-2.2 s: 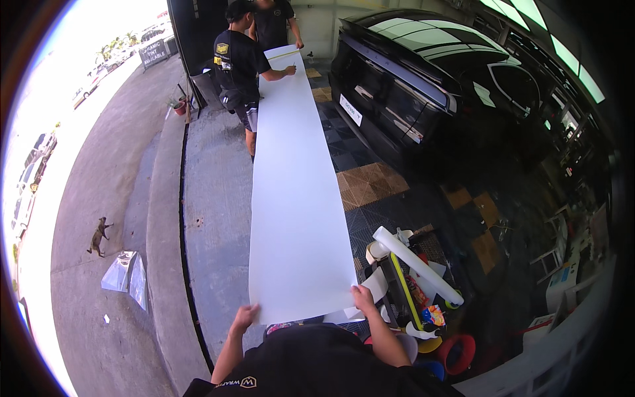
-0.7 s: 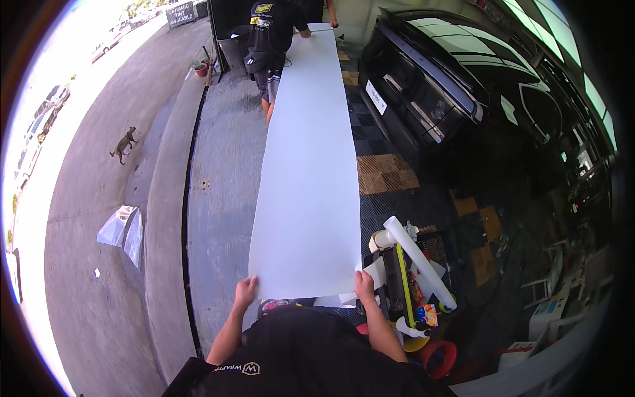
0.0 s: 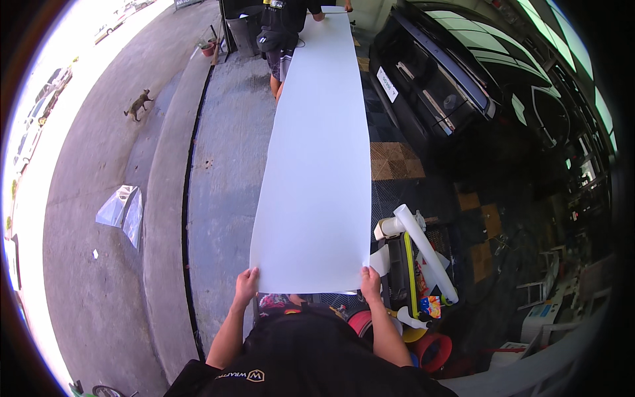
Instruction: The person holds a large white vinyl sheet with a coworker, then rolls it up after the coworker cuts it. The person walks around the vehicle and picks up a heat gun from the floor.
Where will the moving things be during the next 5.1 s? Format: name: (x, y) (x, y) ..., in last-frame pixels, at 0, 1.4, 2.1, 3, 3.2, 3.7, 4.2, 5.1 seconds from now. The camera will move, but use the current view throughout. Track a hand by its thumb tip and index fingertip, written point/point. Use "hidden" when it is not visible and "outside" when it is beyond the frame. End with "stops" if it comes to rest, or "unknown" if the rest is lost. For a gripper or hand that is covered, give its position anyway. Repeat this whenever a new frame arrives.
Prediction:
large white vinyl sheet: (319, 149) (315, 161) (316, 162) stops

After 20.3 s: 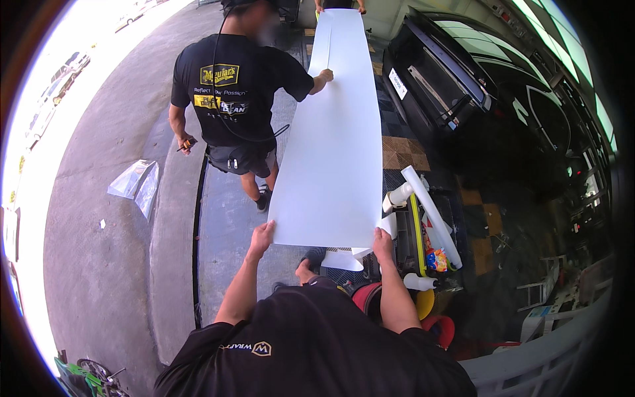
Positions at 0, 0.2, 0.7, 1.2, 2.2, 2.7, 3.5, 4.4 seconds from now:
large white vinyl sheet: (334, 131) (334, 131) (336, 127) (335, 125) (331, 131) (328, 135) (325, 137) (320, 139)
left hand: (273, 221)/(277, 229) (272, 221)/(276, 229) (272, 219)/(275, 227) (272, 213)/(275, 224) (267, 215)/(268, 225) (261, 231)/(260, 225) (263, 223)/(266, 232) (265, 222)/(264, 222)
right hand: (377, 227)/(374, 231) (377, 228)/(374, 233) (378, 226)/(375, 231) (377, 221)/(374, 227) (371, 226)/(369, 232) (369, 229)/(368, 235) (367, 231)/(366, 238) (362, 227)/(361, 235)

